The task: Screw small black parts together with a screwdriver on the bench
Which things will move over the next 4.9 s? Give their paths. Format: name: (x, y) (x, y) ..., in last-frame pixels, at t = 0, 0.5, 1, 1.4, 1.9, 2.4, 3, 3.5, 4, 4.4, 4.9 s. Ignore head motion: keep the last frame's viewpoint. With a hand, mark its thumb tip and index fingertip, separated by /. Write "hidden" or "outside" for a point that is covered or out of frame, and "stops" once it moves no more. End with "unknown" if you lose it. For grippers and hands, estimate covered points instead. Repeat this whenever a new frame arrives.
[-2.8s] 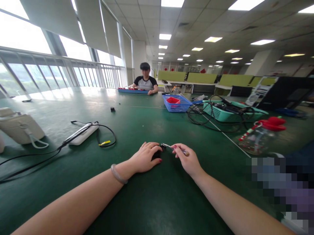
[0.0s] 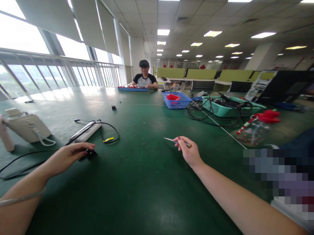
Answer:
silver screwdriver: (177, 142) (177, 141) (177, 142) (176, 142) (176, 142) (181, 150) (175, 162) (173, 165) (173, 165) (173, 161) (174, 155)
black cube-shaped housing: (91, 155) (91, 155) (91, 155) (91, 155) (98, 154) (161, 150) (163, 149) stops
flat black cover plate: (81, 158) (83, 152) (82, 144) (90, 152) (92, 154) (123, 151) (158, 148) stops
small black round insert: (89, 151) hidden hidden hidden hidden hidden hidden hidden hidden (162, 144) (163, 142)
left hand: (89, 152)/(93, 148) (94, 154)/(94, 145) (84, 148)/(83, 141) (92, 154)/(93, 147) (98, 156)/(98, 149) (161, 152)/(163, 148) (161, 152)/(163, 144) (160, 150)/(163, 143) (160, 150)/(163, 143) (161, 150)/(163, 143) (161, 150)/(161, 141)
right hand: (178, 137)/(173, 141) (178, 138)/(173, 143) (177, 139)/(173, 143) (176, 139)/(172, 142) (176, 140)/(172, 144) (177, 146)/(176, 153) (170, 160)/(169, 163) (167, 164)/(169, 168) (167, 163)/(169, 166) (168, 160)/(168, 163) (169, 153)/(169, 155)

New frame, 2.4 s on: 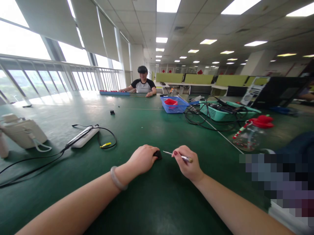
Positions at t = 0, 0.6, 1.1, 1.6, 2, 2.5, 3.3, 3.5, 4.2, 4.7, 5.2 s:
silver screwdriver: (178, 155) (171, 168) (169, 171) (170, 172) (170, 167) (171, 161) (174, 150) (174, 151) (174, 155) (169, 160) (171, 156)
flat black cover plate: (120, 157) (155, 153) (155, 152) (155, 152) (154, 152) (155, 151) (155, 153) stops
small black round insert: hidden hidden hidden hidden (159, 149) (160, 147) (168, 142) stops
left hand: (158, 157)/(161, 153) (159, 158)/(161, 149) (157, 156)/(160, 149) (158, 155)/(160, 149) (158, 156)/(160, 148) (158, 156)/(159, 147) (158, 158)/(162, 149) stops
right hand: (173, 152)/(172, 159) (167, 166)/(166, 169) (164, 170)/(166, 174) (164, 169)/(165, 172) (165, 166)/(165, 169) (166, 159)/(166, 161) (171, 148)/(170, 151) (173, 148)/(171, 151) (171, 153)/(169, 158) (167, 161)/(165, 164) (169, 155)/(167, 158)

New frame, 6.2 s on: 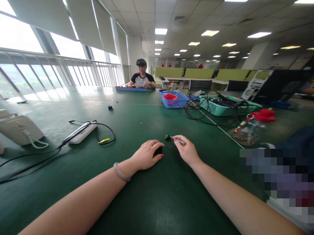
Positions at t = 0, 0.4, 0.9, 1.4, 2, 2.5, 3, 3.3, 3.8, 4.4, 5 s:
black cube-shaped housing: (158, 151) (153, 147) (157, 151) (134, 160) (92, 155) (92, 155) (92, 155) (92, 155) (92, 155) (95, 155) (159, 151)
flat black cover plate: hidden hidden hidden hidden (81, 155) (81, 155) (81, 155) (84, 151) (84, 144) (90, 154) hidden
small black round insert: (168, 138) (159, 145) (160, 150) (128, 144) (88, 136) (83, 144) (91, 151) hidden hidden hidden hidden
left hand: (162, 153)/(164, 145) (157, 149)/(156, 140) (162, 153)/(165, 148) (139, 164)/(142, 162) (91, 139)/(90, 136) (87, 146)/(89, 140) (92, 156)/(96, 149) (88, 152)/(91, 143) (87, 150)/(87, 139) (94, 157)/(98, 149) (158, 153)/(163, 147)
right hand: (175, 140)/(173, 139) (177, 138)/(174, 142) (180, 137)/(175, 140) (181, 136)/(177, 140) (179, 135)/(175, 139) (178, 136)/(175, 139) (178, 136)/(174, 140) (177, 137)/(174, 140) (177, 137)/(174, 141) (177, 137)/(173, 141) (171, 143)/(169, 144)

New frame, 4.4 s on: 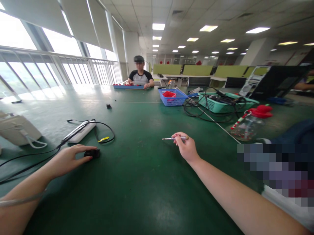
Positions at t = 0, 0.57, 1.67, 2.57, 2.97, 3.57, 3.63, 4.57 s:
silver screwdriver: (175, 138) (172, 140) (167, 157) (168, 153) (167, 152) (165, 145) (166, 144) (174, 146)
black cube-shaped housing: (95, 154) (159, 148) stops
flat black cover plate: (89, 153) hidden (152, 145) stops
small black round insert: hidden hidden hidden (158, 140) (158, 141) (143, 130) stops
left hand: (94, 156)/(98, 148) (157, 150)/(162, 144) (155, 149)/(158, 141) stops
right hand: (176, 135)/(172, 138) (170, 141)/(168, 141) (165, 158)/(162, 158) (166, 155)/(162, 154) (166, 153)/(162, 153) (165, 149)/(161, 145) (166, 148)/(162, 144) (171, 144)/(170, 148)

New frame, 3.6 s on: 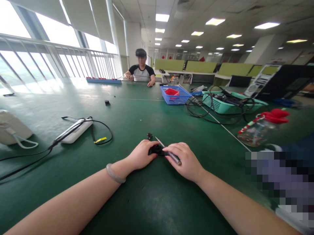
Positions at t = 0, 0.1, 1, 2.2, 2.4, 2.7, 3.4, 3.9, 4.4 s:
silver screwdriver: (169, 151) (170, 150) (178, 152) (176, 154) (177, 150) (182, 146) (180, 146) (179, 145) (175, 147)
black cube-shaped housing: (159, 150) (159, 150) (159, 150) (159, 151) (158, 149) (158, 150) (154, 148) (149, 142) (154, 151)
left hand: (156, 155)/(160, 144) (156, 155)/(160, 144) (157, 155)/(160, 144) (157, 153)/(161, 143) (156, 148)/(162, 140) (148, 146)/(157, 139) (156, 150)/(157, 145) (154, 143)/(153, 135) (158, 155)/(159, 149)
right hand: (168, 156)/(164, 151) (169, 154)/(165, 150) (176, 150)/(174, 155) (172, 153)/(172, 155) (175, 150)/(174, 152) (181, 144)/(179, 142) (178, 144)/(177, 143) (177, 144)/(174, 143) (172, 149)/(168, 149)

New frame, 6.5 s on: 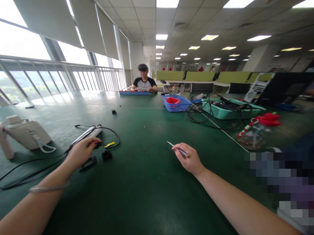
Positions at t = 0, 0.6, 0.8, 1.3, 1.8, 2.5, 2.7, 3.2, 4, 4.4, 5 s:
small black round insert: (98, 145) (106, 145) (106, 147) (106, 150) (106, 147) (106, 150) stops
left hand: (97, 142)/(101, 142) (105, 145)/(108, 142) (106, 145)/(109, 142) (107, 146)/(110, 147) (107, 149)/(109, 140) (109, 151)/(109, 148) (108, 151)/(109, 147) (109, 153)/(109, 148) (108, 153)/(109, 148) stops

